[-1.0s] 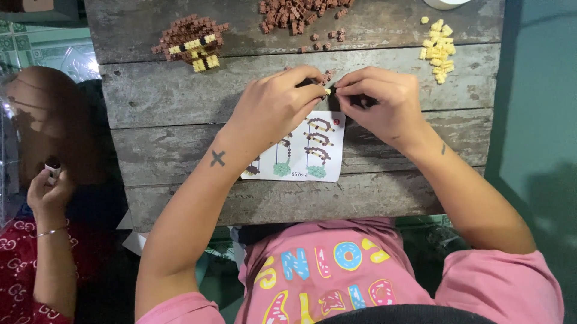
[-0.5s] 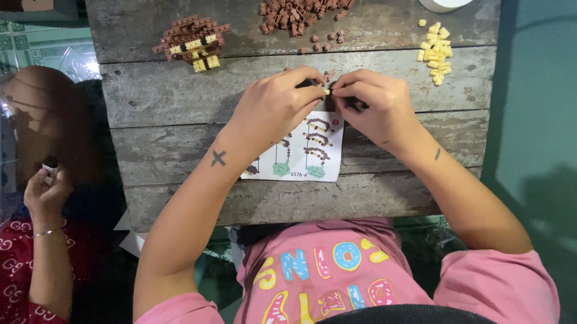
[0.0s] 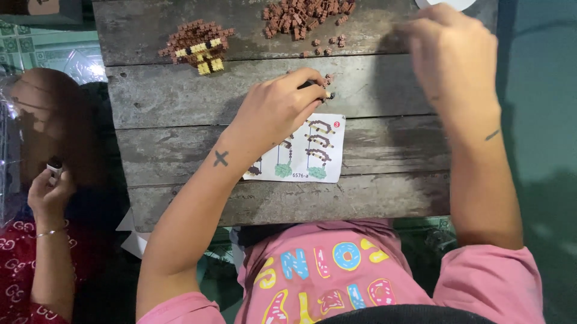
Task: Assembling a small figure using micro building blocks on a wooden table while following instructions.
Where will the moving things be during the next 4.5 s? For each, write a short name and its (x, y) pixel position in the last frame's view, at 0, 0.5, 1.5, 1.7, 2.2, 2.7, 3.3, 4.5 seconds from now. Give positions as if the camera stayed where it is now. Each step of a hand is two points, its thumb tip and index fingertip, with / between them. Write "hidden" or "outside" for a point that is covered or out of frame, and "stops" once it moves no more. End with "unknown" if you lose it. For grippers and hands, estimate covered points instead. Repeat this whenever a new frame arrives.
right hand: (416, 38)/(404, 38) (398, 44)/(392, 41) (349, 96)/(347, 94) (341, 97)/(344, 99) (342, 96)/(343, 97) (343, 96)/(341, 97) (419, 57)/(432, 53) (345, 95)/(347, 96)

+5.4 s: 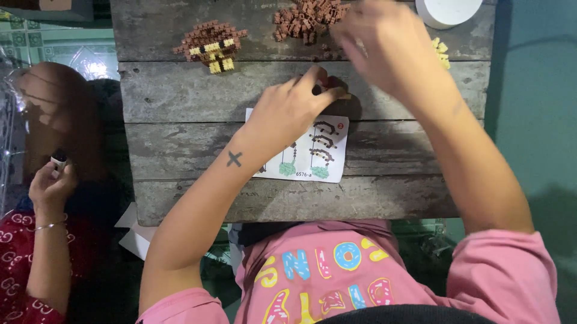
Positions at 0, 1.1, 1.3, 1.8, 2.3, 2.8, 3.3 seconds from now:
dark micro block: hidden hidden hidden (367, 89) (355, 98) stops
left hand: (308, 99)/(334, 93) (314, 98)/(332, 91) (319, 98)/(330, 91) stops
right hand: (344, 36)/(338, 36) (370, 95)/(368, 93) (369, 99)/(367, 96) (369, 97)/(372, 97) (357, 101)/(363, 105) (356, 99)/(361, 100) (355, 97)/(359, 102)

